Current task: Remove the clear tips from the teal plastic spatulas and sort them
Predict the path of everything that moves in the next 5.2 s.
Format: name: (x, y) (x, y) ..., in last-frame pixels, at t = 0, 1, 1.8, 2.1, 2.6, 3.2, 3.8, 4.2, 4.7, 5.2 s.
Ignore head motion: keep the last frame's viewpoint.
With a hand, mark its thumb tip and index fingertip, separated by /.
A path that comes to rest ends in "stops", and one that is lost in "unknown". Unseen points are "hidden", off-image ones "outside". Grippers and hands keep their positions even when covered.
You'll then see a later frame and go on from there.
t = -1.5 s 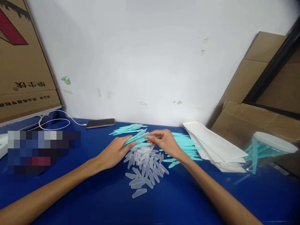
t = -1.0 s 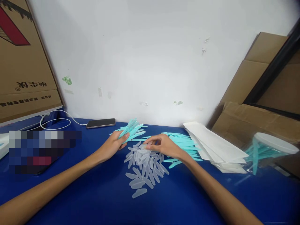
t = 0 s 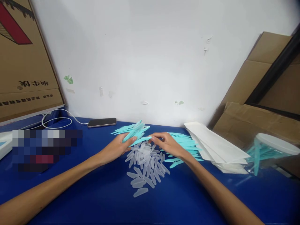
bunch of teal plastic spatulas: (135, 134) (135, 139) (137, 141) (139, 143) (140, 146) (139, 145) (135, 137) (139, 142) (135, 136) (136, 138)
clear plastic tip: hidden hidden (159, 132) (149, 140) (150, 137) hidden hidden hidden hidden hidden
clear plastic tip: hidden hidden hidden hidden hidden hidden hidden hidden (153, 144) (156, 128)
left hand: (138, 138)/(136, 142) (140, 141)/(135, 148) (140, 143)/(135, 149) (141, 145)/(134, 152) (143, 149)/(138, 153) (141, 145)/(128, 158) (137, 137)/(135, 151) (141, 142)/(130, 156) (136, 137)/(133, 148) (138, 138)/(133, 151)
right hand: (151, 138)/(147, 145) (153, 139)/(154, 144) (160, 129)/(159, 132) (151, 141)/(149, 146) (150, 136)/(150, 143) (154, 133)/(155, 141) (151, 142)/(150, 147) (148, 138)/(147, 147) (154, 143)/(154, 147) (157, 128)/(155, 132)

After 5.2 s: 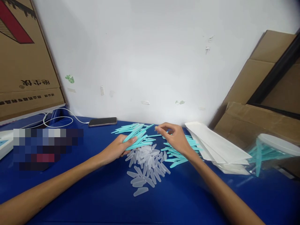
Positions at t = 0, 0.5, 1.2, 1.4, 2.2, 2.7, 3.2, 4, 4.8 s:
bunch of teal plastic spatulas: (136, 137) (138, 140) (141, 146) (140, 146) (140, 145) (137, 139) (135, 138) (141, 152) (139, 143)
clear plastic tip: (156, 128) (145, 130) hidden hidden hidden hidden hidden hidden hidden
clear plastic tip: hidden hidden hidden hidden hidden (156, 130) (154, 137) hidden hidden
clear plastic tip: hidden hidden hidden hidden hidden hidden hidden (164, 128) (152, 136)
left hand: (138, 137)/(133, 150) (140, 140)/(131, 154) (144, 146)/(134, 160) (143, 145)/(132, 159) (143, 145)/(140, 154) (140, 140)/(134, 149) (138, 137)/(139, 150) (141, 148)/(129, 160) (143, 145)/(136, 153)
right hand: (157, 128)/(155, 132) (148, 136)/(144, 127) (147, 144)/(147, 145) (146, 141)/(148, 146) (145, 145)/(146, 147) (159, 127)/(155, 132) (152, 142)/(149, 143) (163, 125)/(162, 125) (154, 132)/(150, 140)

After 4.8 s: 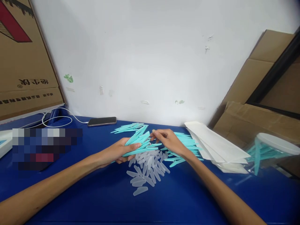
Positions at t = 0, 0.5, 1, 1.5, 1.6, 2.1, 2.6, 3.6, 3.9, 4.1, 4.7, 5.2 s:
bunch of teal plastic spatulas: (139, 142) (137, 140) (123, 126) (119, 127) (120, 128) (121, 127) (123, 129) (141, 143) (171, 118) (174, 113) (172, 129) hidden
left hand: (143, 144)/(136, 153) (141, 141)/(135, 148) (134, 130)/(121, 138) (129, 129)/(121, 141) (131, 130)/(121, 142) (130, 131)/(119, 141) (133, 133)/(124, 143) (142, 167)/(139, 160) (143, 144)/(146, 152) (134, 134)/(135, 142) (131, 138)/(130, 144) (132, 139)/(130, 145)
right hand: (154, 131)/(150, 140) (155, 129)/(152, 139) (152, 135)/(149, 135) (151, 135)/(155, 144) (153, 133)/(155, 142) (165, 122)/(148, 135) (151, 139)/(146, 138) (137, 145)/(124, 145) (173, 110)/(166, 116) (172, 116)/(173, 118) (172, 130)/(172, 128) (168, 127)/(166, 127)

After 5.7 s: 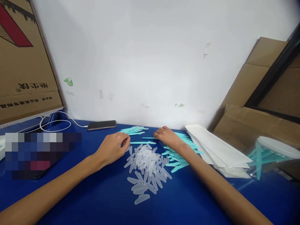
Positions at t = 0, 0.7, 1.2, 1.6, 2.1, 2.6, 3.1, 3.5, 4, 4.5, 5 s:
teal plastic spatula: (152, 138) (145, 128) (150, 128) (162, 132) (153, 152) (151, 156) stops
teal plastic spatula: (142, 142) (142, 142) (142, 142) (142, 142) (142, 142) (141, 142) (150, 132) (143, 140) hidden hidden hidden
left hand: (129, 140)/(128, 146) (138, 145)/(140, 137) (135, 139)/(133, 150) (139, 150)/(139, 156) (130, 140)/(134, 141) (122, 142)/(126, 144) (138, 146)/(139, 146) (136, 139)/(139, 130) (132, 138)/(133, 139) (133, 142)/(135, 144) (132, 143)/(132, 144)
right hand: (156, 137)/(157, 139) (147, 132)/(147, 129) (156, 122)/(158, 128) (161, 124)/(160, 127) (148, 149)/(146, 147) (149, 141)/(149, 146) (149, 131)/(148, 137) (146, 143)/(148, 146) (170, 132)/(170, 134) (176, 136)/(176, 137) (180, 132)/(179, 133)

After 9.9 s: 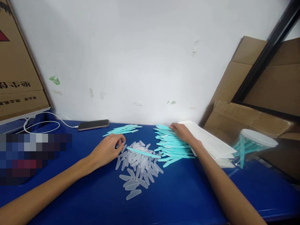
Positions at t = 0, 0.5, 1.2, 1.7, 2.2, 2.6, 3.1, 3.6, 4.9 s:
teal plastic spatula: (143, 153) (143, 153) (143, 153) (143, 152) (146, 151) (160, 150) (159, 149) (164, 153) (166, 133)
right hand: (171, 127)/(170, 130) (170, 125)/(169, 129) (155, 131)/(157, 134) (140, 153)/(144, 151) (143, 149)/(145, 150) (157, 145)/(159, 146) (154, 145)/(157, 148) (158, 150)/(162, 150) (161, 126)/(160, 124)

